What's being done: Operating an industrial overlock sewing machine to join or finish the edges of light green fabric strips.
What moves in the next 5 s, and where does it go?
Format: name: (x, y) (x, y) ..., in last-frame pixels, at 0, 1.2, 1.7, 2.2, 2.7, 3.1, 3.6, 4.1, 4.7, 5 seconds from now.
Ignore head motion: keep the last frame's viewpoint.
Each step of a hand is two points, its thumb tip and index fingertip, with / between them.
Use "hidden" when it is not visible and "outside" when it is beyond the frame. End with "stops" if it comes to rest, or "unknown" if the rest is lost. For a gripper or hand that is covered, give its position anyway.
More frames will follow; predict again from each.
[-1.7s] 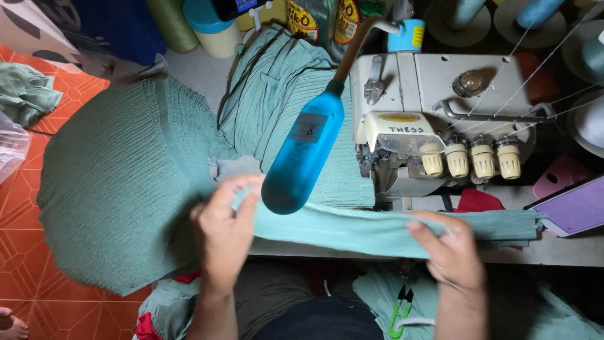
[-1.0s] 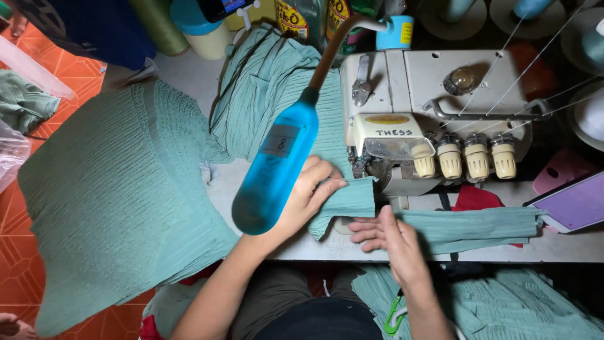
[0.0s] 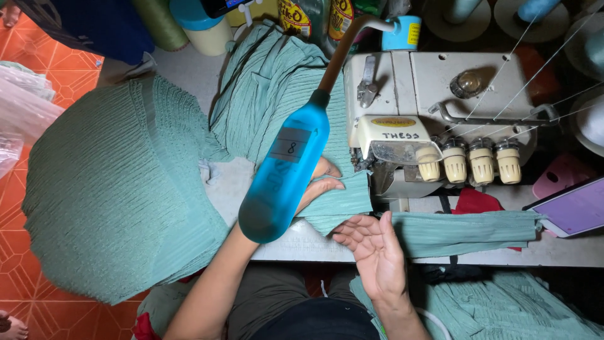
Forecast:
light green fabric strip: (340, 203) (345, 209) (346, 209) (346, 204) (345, 205) (341, 175) (285, 173) stops
left hand: (340, 189)/(336, 175) (327, 181)/(350, 185) (329, 178)/(351, 179) (337, 178)/(354, 174) (328, 173)/(355, 174) (336, 159)/(313, 159) (277, 199)/(277, 180) (303, 303)/(292, 274) (300, 279)/(296, 263) (300, 278)/(304, 252)
right hand: (390, 214)/(350, 220) (366, 210)/(348, 228) (368, 207)/(357, 231) (366, 201)/(359, 227) (365, 201)/(360, 229) (366, 192)/(367, 229) (322, 259)/(330, 281) (299, 291)/(295, 264) (313, 267)/(330, 256) (327, 258)/(328, 240)

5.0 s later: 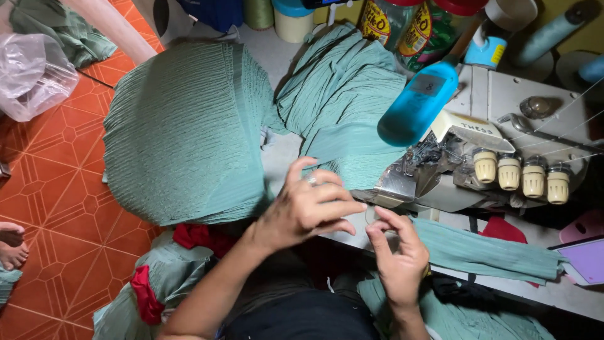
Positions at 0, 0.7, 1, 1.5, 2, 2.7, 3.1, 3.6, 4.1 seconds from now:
light green pleated fabric panel: (184, 132) (184, 132) (184, 132) (184, 132) (184, 132) (184, 132) (187, 122) (298, 201) (371, 209)
left hand: (356, 226)/(363, 206) (387, 195)/(346, 201) (381, 185)/(371, 176) (264, 273)/(258, 265) (263, 283)/(260, 280) (238, 174)/(217, 158) (207, 159)/(206, 155) (313, 294)/(306, 294) (400, 199)/(410, 170)
right hand: (372, 225)/(376, 211) (385, 199)/(379, 228) (394, 213)/(379, 204) (283, 266)/(268, 257) (296, 226)/(305, 224) (370, 235)/(363, 235) (265, 165)/(215, 189) (307, 137)/(299, 129) (365, 239)/(361, 219)

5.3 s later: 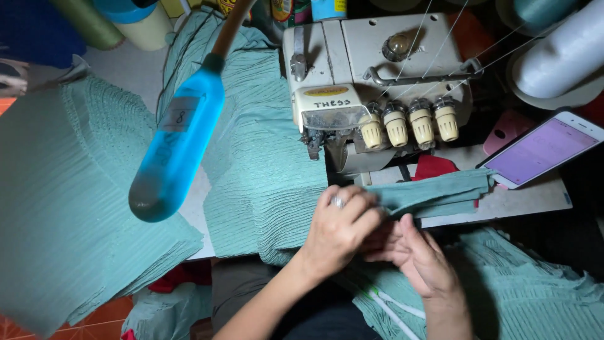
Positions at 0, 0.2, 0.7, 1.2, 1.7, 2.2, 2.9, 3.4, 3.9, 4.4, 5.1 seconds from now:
light green fabric strip: (406, 198) (376, 228) (305, 203) (293, 232) (271, 289) (278, 291) (247, 229) (250, 236) (253, 221) (263, 210) (274, 208)
left hand: (380, 213)/(379, 210) (357, 275)/(368, 263) (203, 281)/(214, 271) (241, 309)/(262, 308) (233, 283)/(234, 278) (240, 293)/(237, 284) (200, 225)/(204, 224) (209, 244)/(201, 218) (210, 232)/(208, 209) (217, 238)/(221, 234) (231, 241)/(228, 231)
right hand: (404, 216)/(369, 228) (411, 208)/(374, 198) (334, 211)/(338, 185) (274, 256)/(262, 259) (250, 301)/(248, 310) (248, 309)/(244, 312) (242, 263)/(241, 243) (232, 238)/(235, 235) (234, 230)/(236, 225) (236, 228)/(238, 229) (254, 225)/(254, 223)

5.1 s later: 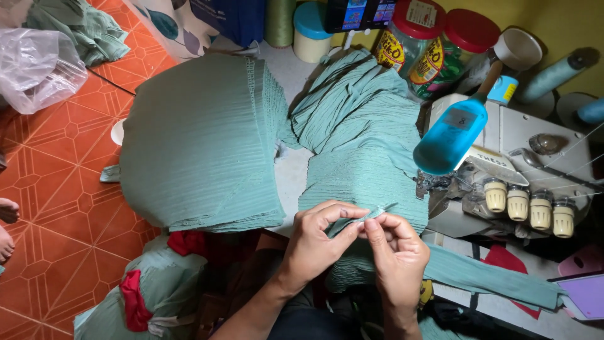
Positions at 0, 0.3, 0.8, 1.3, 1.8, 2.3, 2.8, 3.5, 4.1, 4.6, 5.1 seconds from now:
light green fabric strip: (363, 220) (361, 221) (364, 217) (367, 216) (371, 225) (367, 226) (373, 234) (364, 225) (366, 230) stops
left hand: (364, 222)/(367, 213) (357, 218)/(362, 213) (359, 217)/(362, 216) (364, 219)/(361, 213) (373, 231)/(373, 220) (332, 246)/(333, 218) (350, 227)/(346, 234) (323, 225)/(320, 225) (344, 234)/(342, 236) (374, 239)/(369, 245) (352, 233)/(351, 237)
right hand: (370, 221)/(371, 220) (372, 220)/(369, 221) (372, 224)/(369, 223) (392, 221)/(383, 217) (382, 225)/(382, 225) (404, 222)/(402, 221) (402, 240)/(400, 238) (405, 234)/(405, 234) (396, 237)/(398, 238) (382, 240)/(382, 244) (385, 236)/(383, 235)

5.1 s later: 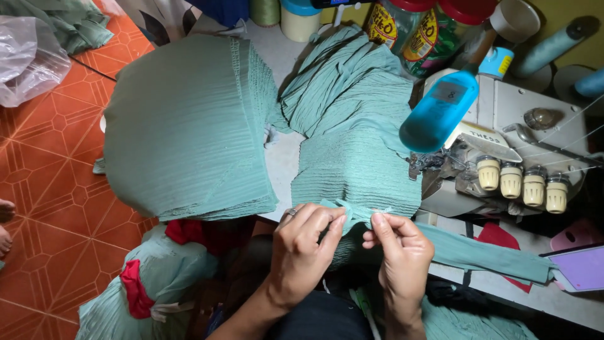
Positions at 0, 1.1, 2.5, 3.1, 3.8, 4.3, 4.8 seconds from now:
light green fabric strip: (356, 213) (352, 206) (369, 246) (372, 221) (335, 247) (378, 217) (348, 198)
left hand: (342, 216)/(341, 220) (374, 225)/(372, 227) (375, 251)/(381, 223) (321, 204)/(321, 203) (289, 191)/(294, 188) (383, 184)/(374, 185) (352, 146)/(351, 145)
right hand: (376, 218)/(374, 217) (378, 223)/(377, 220) (374, 244)/(371, 245) (429, 253)/(428, 242) (410, 258)/(401, 240) (396, 230)/(413, 210) (367, 237)/(394, 217)

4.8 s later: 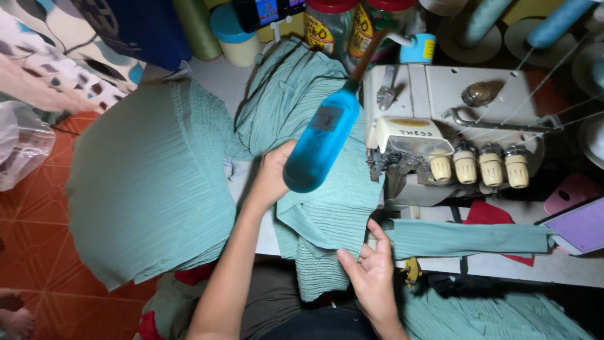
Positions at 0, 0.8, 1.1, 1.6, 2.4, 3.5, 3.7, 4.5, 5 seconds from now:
light green fabric strip: (311, 219) (313, 234) (333, 252) (335, 233) (357, 239) (347, 246) (348, 247) (356, 252) (340, 242)
left hand: (305, 165)/(301, 165) (313, 211)/(320, 198) (338, 229)/(354, 194) (285, 248)/(304, 216) (352, 230)/(353, 214) (299, 249)/(313, 219) (299, 249)/(313, 219) (337, 262)/(339, 235) (290, 230)/(284, 200)
right hand: (344, 252)/(369, 223) (343, 257)/(386, 223) (344, 239)/(345, 217) (413, 203)/(419, 195) (369, 225)/(359, 216) (377, 234)/(367, 219) (375, 234)/(366, 219) (384, 238)/(389, 217) (378, 229)/(386, 206)

